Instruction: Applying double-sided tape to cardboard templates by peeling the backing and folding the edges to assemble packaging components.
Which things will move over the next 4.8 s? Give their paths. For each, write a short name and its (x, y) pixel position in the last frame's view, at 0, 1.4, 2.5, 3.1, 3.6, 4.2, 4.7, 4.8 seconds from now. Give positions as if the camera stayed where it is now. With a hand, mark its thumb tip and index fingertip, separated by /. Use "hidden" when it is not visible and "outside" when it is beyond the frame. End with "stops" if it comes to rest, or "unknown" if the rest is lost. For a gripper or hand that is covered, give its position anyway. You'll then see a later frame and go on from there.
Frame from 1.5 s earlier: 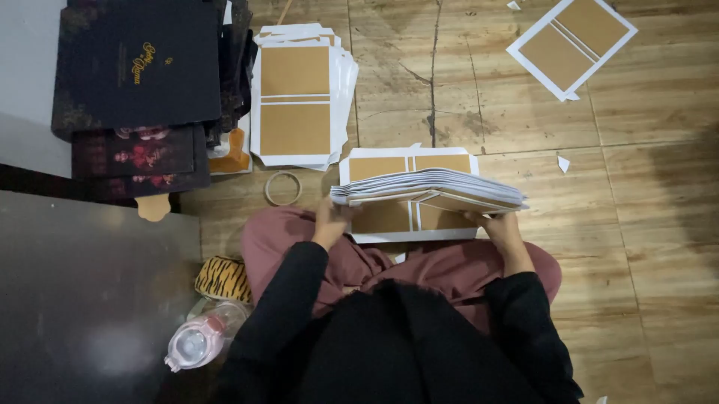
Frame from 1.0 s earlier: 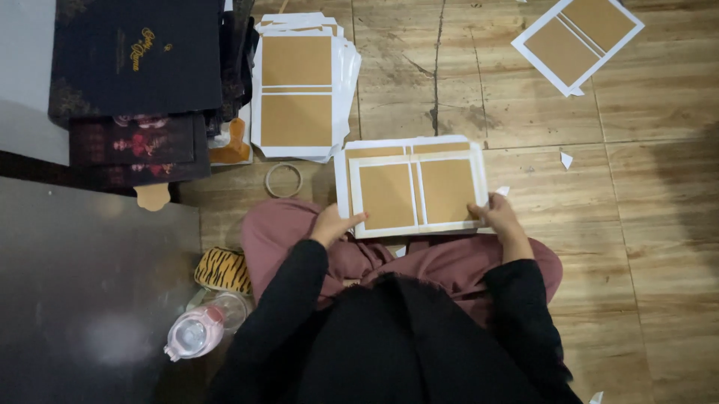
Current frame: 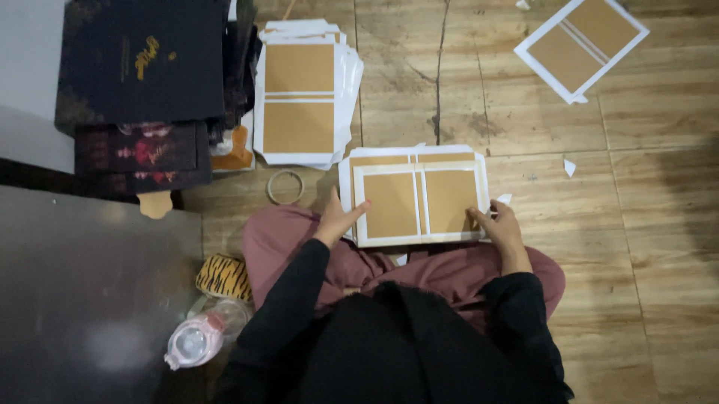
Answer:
brown cardboard template with white border: hidden hidden (447, 92) (447, 92) (453, 89) (544, 135) (432, 164) (427, 155)
left hand: (373, 197)/(335, 187) (442, 157)/(424, 144) (395, 117)/(386, 107) (412, 113)/(387, 80) (408, 94)/(399, 85) (461, 109)/(465, 107) (356, 174)/(337, 145) (358, 185)/(341, 163)
right hand: (471, 209)/(492, 203) (410, 244)/(401, 204) (446, 189)/(467, 168) (446, 181)/(467, 162) (446, 182)/(464, 161) (496, 184)/(556, 189) (483, 196)/(490, 193) (480, 194)/(486, 192)

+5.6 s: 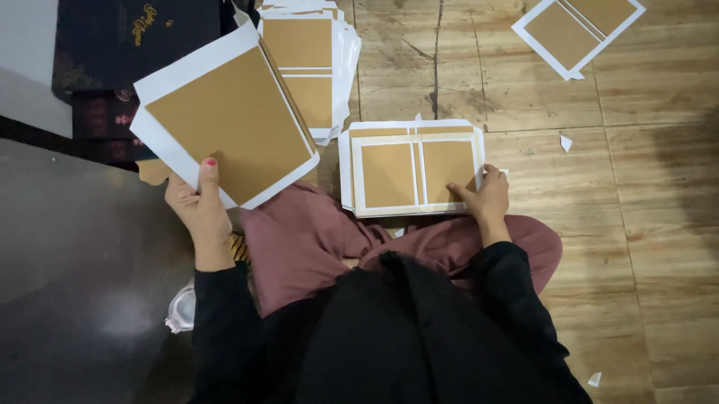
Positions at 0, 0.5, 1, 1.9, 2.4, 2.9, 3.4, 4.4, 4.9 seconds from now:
stack of brown and white cardboard templates: (413, 167) (413, 167) (413, 167) (413, 167) (408, 173) (406, 173) (396, 183) (434, 151) (433, 143)
smaller cardboard template with taped edges: (417, 173) (478, 139) (616, 132) (403, 184) (405, 180) (404, 180) (393, 190) (418, 169) (422, 154)
brown cardboard template with white border: (242, 118) (366, 116) (408, 175) hidden hidden hidden hidden hidden hidden
left hand: (210, 158)/(205, 160) (318, 149)/(314, 144) (349, 175)/(348, 171) (335, 173)/(335, 170) (354, 170)/(333, 165) (353, 172)/(332, 166) (348, 181)/(326, 178) (361, 185)/(353, 163) (379, 167)/(360, 147)
right hand: (448, 188)/(486, 168) (550, 162)/(556, 169) (662, 189)/(663, 188) (466, 180)/(474, 176) (472, 177)/(485, 177) (474, 173)/(488, 174) (459, 181)/(475, 181) (507, 167)/(527, 153) (476, 175)/(490, 162)

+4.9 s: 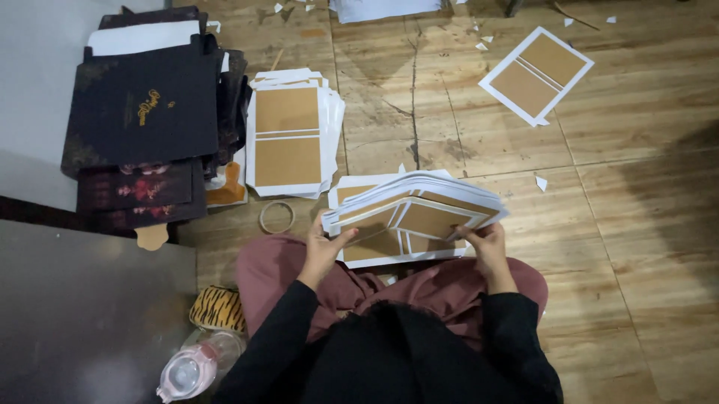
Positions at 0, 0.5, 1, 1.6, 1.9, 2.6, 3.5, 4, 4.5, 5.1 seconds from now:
stack of brown and white cardboard templates: (413, 206) (418, 223) (417, 226) (418, 226) (417, 226) (416, 226) (404, 239) (402, 238) (397, 224) (397, 224)
smaller cardboard template with taped edges: (404, 218) (409, 239) (409, 243) (410, 244) (409, 245) (407, 245) (401, 247) stops
left hand: (364, 233)/(346, 216) (356, 247)/(347, 240) (356, 248)/(347, 238) (356, 250)/(350, 237) (355, 251)/(349, 237) (358, 250)/(345, 237) (355, 255)/(330, 251) (353, 253)/(341, 256) (371, 178)/(354, 172) (423, 175)/(420, 146)
right hand: (458, 233)/(470, 220) (461, 247)/(472, 221) (457, 249)/(470, 224) (461, 249)/(472, 226) (461, 250)/(473, 226) (459, 248)/(471, 224) (459, 250)/(476, 243) (450, 238)/(470, 242) (429, 231)/(447, 204) (432, 215)/(443, 197)

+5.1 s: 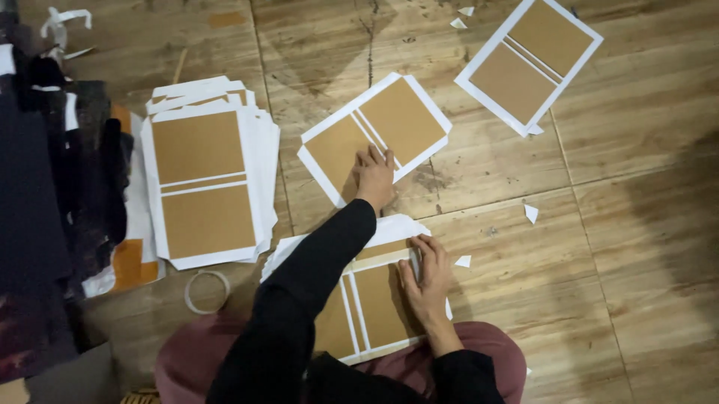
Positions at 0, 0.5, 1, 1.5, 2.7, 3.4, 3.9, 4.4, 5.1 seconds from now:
stack of brown and white cardboard templates: (357, 292) (357, 292) (357, 292) (357, 292) (357, 292) (357, 292) (354, 310) (344, 319) (343, 322)
smaller cardboard template with taped edges: (355, 311) (355, 311) (355, 311) (355, 311) (528, 362) (350, 320) (360, 312) (352, 320) (346, 320)
brown cardboard template with white border: (375, 139) (371, 128) (353, 243) (323, 327) (351, 303) (364, 345) hidden hidden hidden
left hand: (392, 185)/(386, 150) (379, 161)/(378, 160) (283, 191)/(275, 187) (326, 395)/(325, 379) (275, 318)/(267, 307) (236, 320)/(251, 301) (284, 295)/(272, 282) (281, 310)/(271, 296) (282, 305)/(271, 291)
right hand: (399, 262)/(412, 238) (400, 256)/(409, 239) (371, 304)/(390, 246) (418, 274)/(429, 254) (608, 319)/(635, 318) (421, 286)/(436, 264) (414, 276)/(439, 260) (413, 281)/(432, 267) (407, 294)/(427, 278)

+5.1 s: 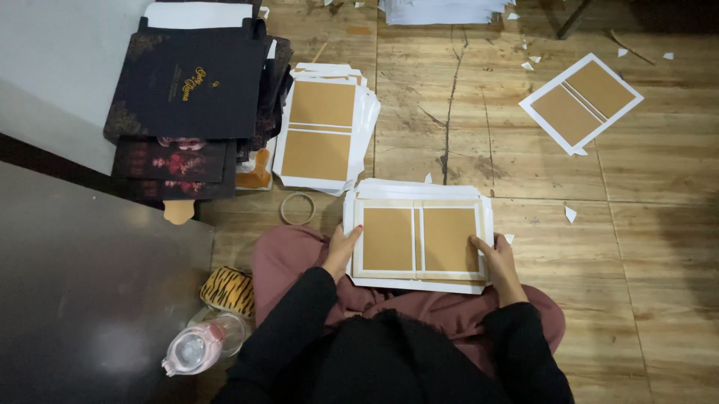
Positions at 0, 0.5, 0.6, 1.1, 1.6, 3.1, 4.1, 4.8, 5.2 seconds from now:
stack of brown and white cardboard templates: (418, 236) (413, 235) (417, 234) (439, 195) (442, 225) (430, 232) (432, 228) (431, 234) (431, 226)
smaller cardboard template with taped edges: (418, 239) (415, 238) (418, 239) (431, 216) (433, 245) (433, 240) (435, 236) (433, 241) (429, 237)
left hand: (363, 226)/(349, 223) (360, 229)/(346, 224) (364, 231)/(346, 226) (369, 224)/(359, 204) (385, 246)/(370, 217) (384, 247)/(369, 245) (384, 215)/(367, 227) (402, 271)/(397, 207) (397, 256)/(391, 201)
right hand: (467, 237)/(482, 235) (460, 231)/(480, 228) (464, 235)/(479, 229) (491, 235)/(512, 211) (490, 257)/(504, 233) (485, 237)/(499, 239) (475, 223)/(490, 230) (465, 245)/(494, 222) (460, 247)/(489, 221)

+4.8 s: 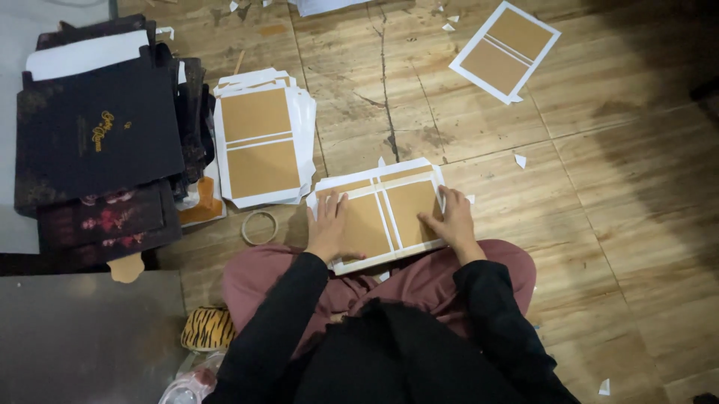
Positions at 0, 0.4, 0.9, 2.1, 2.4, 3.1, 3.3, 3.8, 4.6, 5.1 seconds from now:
smaller cardboard template with taped edges: (386, 221) (383, 218) (384, 238) (390, 197) (378, 220) (378, 220) (378, 220) (378, 220) (402, 204) (401, 201)
brown cardboard template with white border: hidden hidden (374, 111) (374, 111) (374, 111) (350, 128) (349, 123) (401, 90) (343, 266) (341, 268)
left hand: (364, 258)/(345, 196) (358, 244)/(339, 191) (326, 229)/(316, 219) (341, 233)/(333, 248) (319, 201)/(306, 205) (338, 150)/(343, 167) (350, 160)/(343, 166) (378, 83)/(356, 62) (334, 254)/(310, 221) (332, 248)/(314, 219)
right hand: (419, 217)/(442, 187) (415, 220)/(437, 188) (433, 211)/(433, 199) (450, 213)/(457, 204) (455, 203)/(464, 197) (405, 146)/(413, 151) (397, 143)/(409, 151) (435, 172)/(448, 161) (419, 227)/(441, 207) (435, 204)/(441, 209)

